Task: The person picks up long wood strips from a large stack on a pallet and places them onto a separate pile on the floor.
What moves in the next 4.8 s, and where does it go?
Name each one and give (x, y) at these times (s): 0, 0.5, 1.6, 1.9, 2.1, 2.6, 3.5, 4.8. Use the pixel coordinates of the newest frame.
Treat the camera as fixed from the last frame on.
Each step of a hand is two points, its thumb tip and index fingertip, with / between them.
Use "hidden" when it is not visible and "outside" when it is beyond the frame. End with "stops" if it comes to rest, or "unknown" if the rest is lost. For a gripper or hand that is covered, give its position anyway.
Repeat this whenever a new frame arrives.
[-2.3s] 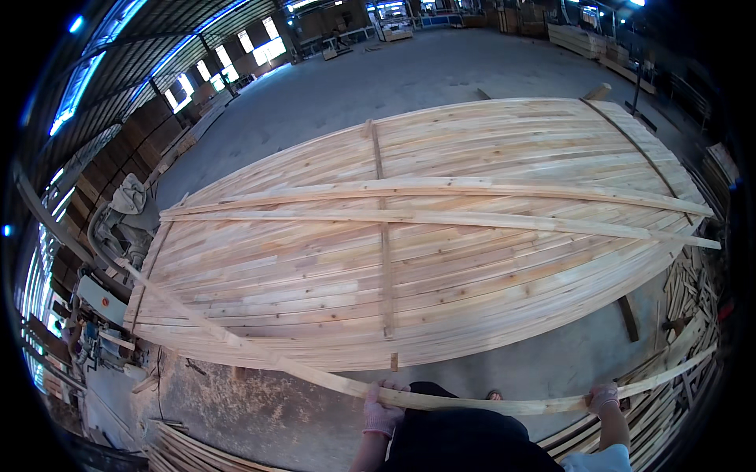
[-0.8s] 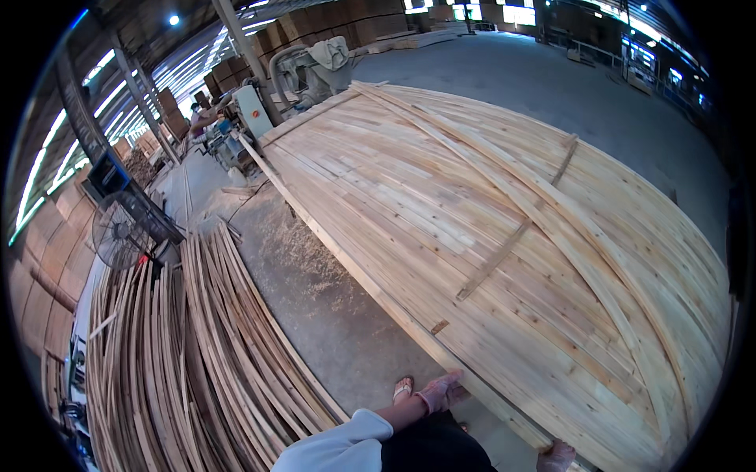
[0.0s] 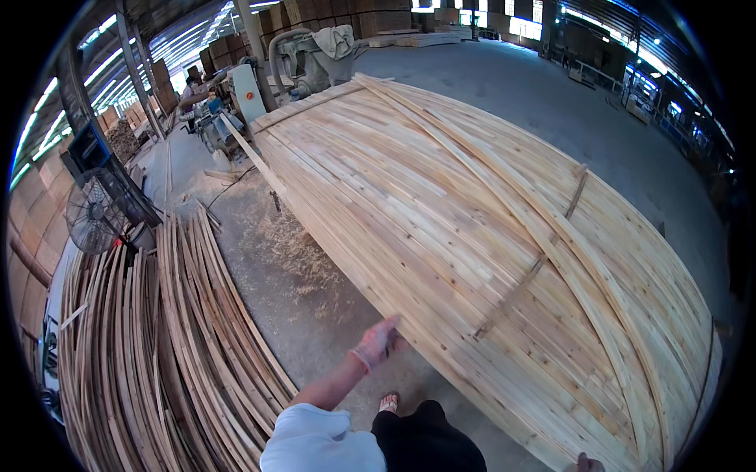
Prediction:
long wood strip: (372, 295) (372, 267) (344, 241) (335, 223) (321, 210) (300, 168) (300, 168) hidden
long wood strip: (549, 250) (549, 250) (549, 250) (549, 250) (549, 250) (543, 261) (445, 273) (385, 329)
left hand: (399, 318)/(409, 320) (343, 252)/(354, 254) (379, 332)/(398, 335) (413, 369)/(422, 367) (384, 310)/(391, 317) (377, 326)/(388, 335) (430, 327)/(445, 336) (434, 382)/(440, 387)
right hand: (570, 452)/(571, 457) (529, 406)/(528, 421) (457, 369)/(464, 376) (422, 350)/(435, 336) (466, 361)/(482, 347) (600, 355)/(609, 347) (495, 460)/(494, 458) outside

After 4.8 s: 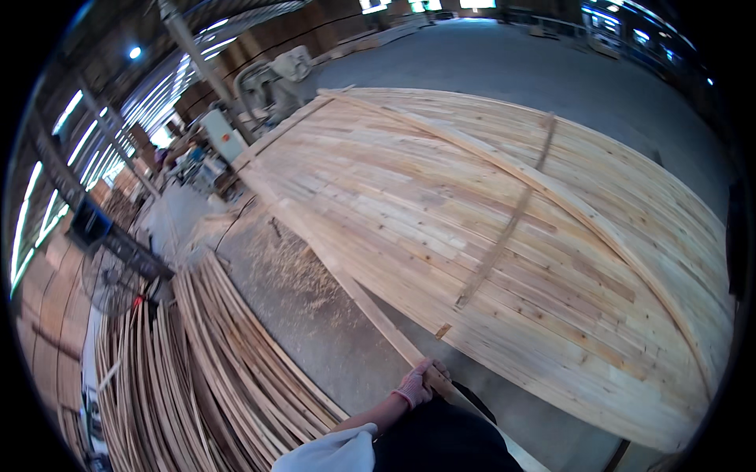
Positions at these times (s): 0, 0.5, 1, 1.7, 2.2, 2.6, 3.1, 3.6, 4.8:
long wood strip: (378, 319) (375, 343) (368, 331) (289, 243) (293, 236) (306, 238) (338, 261) (302, 227) (241, 166)
long wood strip: (537, 178) (537, 178) (537, 178) (537, 178) (537, 178) (537, 178) (537, 178) (537, 178) (463, 247)
left hand: (430, 359)/(439, 363) (424, 369)/(433, 373) (438, 374)/(445, 379) (325, 252)/(332, 253) (371, 304)/(392, 309) (398, 325)/(404, 326) (363, 297)/(375, 304) (367, 299)/(371, 307) (459, 295)/(481, 303)
right hand: outside (566, 464)/(578, 459) (492, 413)/(501, 404) (573, 382)/(573, 399) (455, 324)/(466, 332) (419, 324)/(428, 318) (444, 346)/(453, 352) (502, 286)/(505, 275) (538, 393)/(547, 385)

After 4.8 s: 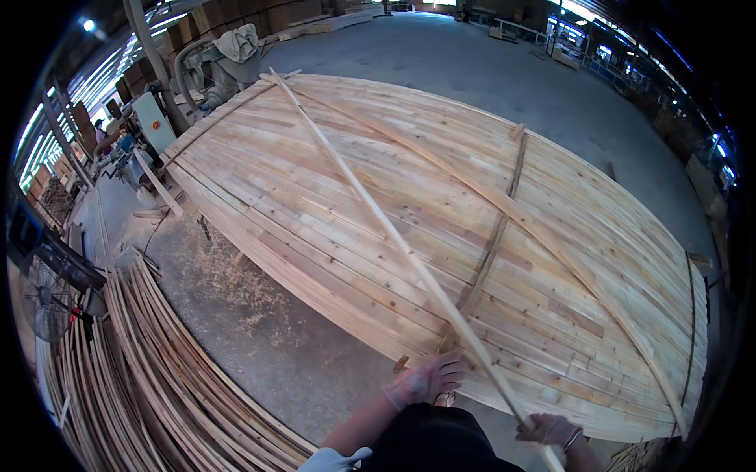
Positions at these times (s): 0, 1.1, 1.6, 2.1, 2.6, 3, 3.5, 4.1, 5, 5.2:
long wood strip: (431, 283) (461, 362) (407, 409) (334, 433) (275, 425) (303, 351) hidden hidden hidden hidden
left hand: (437, 354)/(458, 356) (548, 465)/(565, 457) outside/(540, 463) (272, 443)/(280, 435) outside outside unknown
right hand: (518, 441)/(523, 428) (561, 463)/(572, 450) (591, 454)/(601, 441) outside/(546, 463) outside unknown

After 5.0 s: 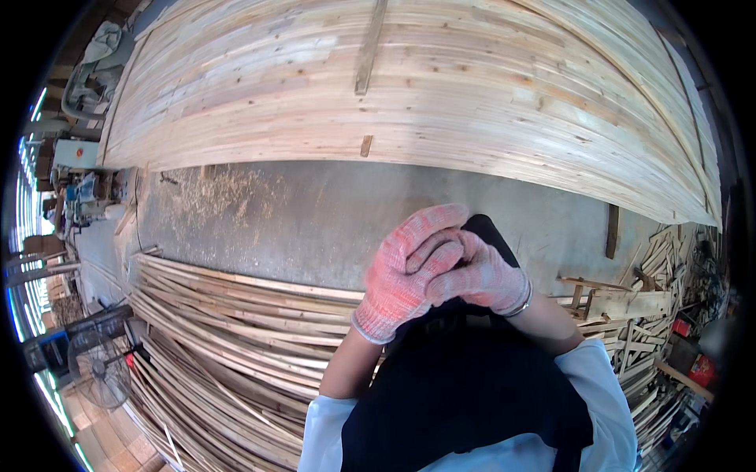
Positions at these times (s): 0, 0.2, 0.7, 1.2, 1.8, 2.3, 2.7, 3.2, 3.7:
long wood strip: (567, 29) (567, 29) (567, 29) outside (369, 51) (335, 101) (311, 142) (322, 173) (388, 115)
left hand: (458, 259)/(450, 212) (450, 209)/(441, 171) (486, 86)/(472, 66) (442, 117)/(435, 115) (428, 93)/(443, 99) (402, 136)/(418, 137) (412, 157)/(419, 161) (393, 167)/(408, 170) (465, 181)/(469, 184)
right hand: (436, 298)/(422, 271) (435, 248)/(423, 223) (510, 66)/(496, 56) (582, 48)/(580, 41) (571, 236)/(561, 228) (560, 271)/(571, 259) (580, 246)/(587, 239) (619, 217)/(618, 216) (533, 194)/(527, 167)

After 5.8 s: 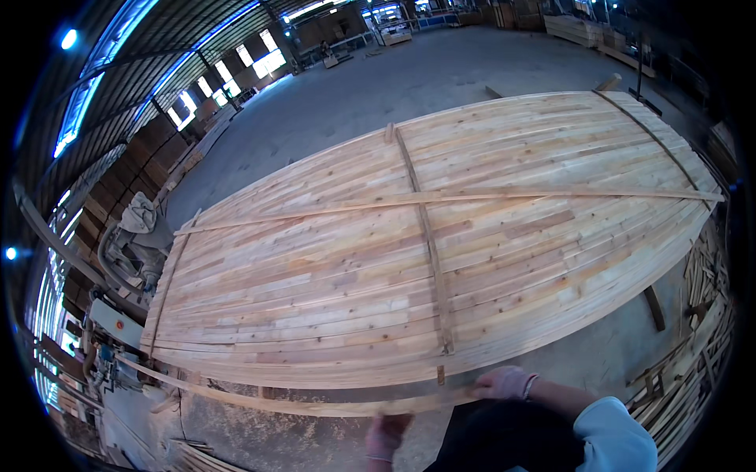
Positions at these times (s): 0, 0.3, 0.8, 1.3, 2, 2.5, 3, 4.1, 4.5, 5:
long wood strip: (301, 408) (275, 385) (235, 295) (235, 295) (235, 295) hidden hidden hidden hidden hidden
long wood strip: (431, 197) (431, 197) (431, 197) (417, 202) (412, 289) (435, 369) (420, 369) (427, 423) (412, 421) (370, 407)
left hand: (374, 412)/(389, 405) (383, 397)/(396, 404) (365, 414)/(374, 406) (403, 442)/(416, 439) (452, 358)/(473, 349) (470, 365)/(477, 370) (491, 363)/(495, 364) (460, 404)/(463, 403) (500, 397)/(505, 392) (411, 396)/(419, 391)
right hand: (479, 392)/(484, 388) (461, 396)/(457, 383) (534, 234)/(536, 223) (540, 196)/(540, 191) (562, 321)/(568, 311) (642, 425)/(646, 405) (655, 377)/(652, 367) (637, 333)/(637, 324) (554, 380)/(553, 374) (648, 279)/(657, 288)

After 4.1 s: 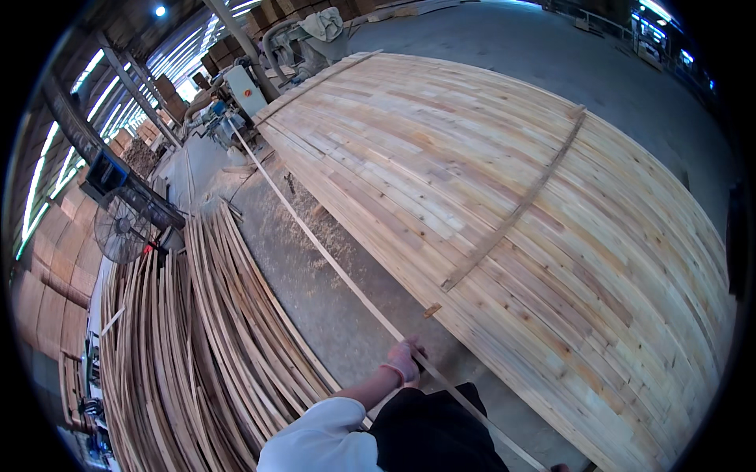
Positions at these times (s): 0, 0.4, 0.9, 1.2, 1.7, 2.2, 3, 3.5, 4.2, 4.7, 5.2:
long wood strip: (380, 319) (373, 304) (364, 265) (335, 235) (369, 270) (384, 295) hidden hidden hidden hidden hidden
left hand: (414, 336)/(416, 339) (433, 362)/(442, 365) (391, 284)/(401, 289) (343, 237)/(351, 241) (409, 336)/(420, 344) (351, 261)/(360, 270) (380, 279)/(382, 291) (468, 405)/(473, 403) (563, 422)/(560, 426) (491, 443)/(488, 448) outside
right hand: outside/(552, 468) (469, 401)/(476, 400) (596, 451)/(589, 468) (532, 390)/(535, 403) (406, 308)/(416, 313) (460, 360)/(466, 368) (442, 417)/(446, 418) (496, 460)/(493, 458) outside unknown

